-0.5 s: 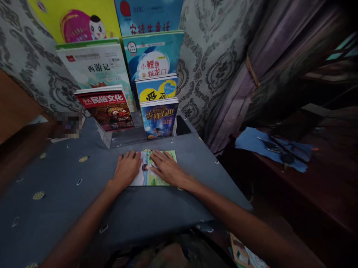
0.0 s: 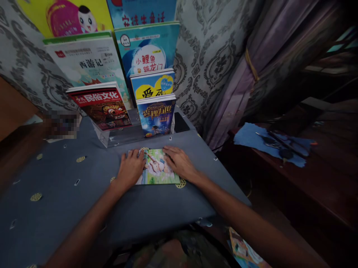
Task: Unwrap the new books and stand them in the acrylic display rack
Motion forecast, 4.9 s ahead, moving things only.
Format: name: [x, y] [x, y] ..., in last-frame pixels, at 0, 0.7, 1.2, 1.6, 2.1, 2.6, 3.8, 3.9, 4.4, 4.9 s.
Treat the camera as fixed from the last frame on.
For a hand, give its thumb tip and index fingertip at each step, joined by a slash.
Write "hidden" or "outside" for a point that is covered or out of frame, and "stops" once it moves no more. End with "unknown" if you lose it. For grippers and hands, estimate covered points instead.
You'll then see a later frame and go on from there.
small paperback with a boy playing guitar on the cover: [152, 166] [153, 166] [151, 161] [153, 161] [153, 160] [154, 161] [151, 159] stops
left hand: [144, 161]/[145, 153] [138, 175]/[147, 166] [140, 159]/[147, 153] [138, 153]/[138, 146] [138, 153]/[139, 146] [138, 153]/[139, 146] [142, 195]/[147, 183] [142, 197]/[147, 185] [144, 198]/[150, 185] [154, 195]/[160, 183]
right hand: [164, 157]/[159, 151] [173, 172]/[170, 165] [166, 179]/[164, 168] [156, 159]/[155, 155] [152, 147]/[149, 141] [160, 153]/[156, 146] [154, 200]/[147, 186] [152, 201]/[145, 187] [157, 201]/[151, 186] [172, 196]/[163, 182]

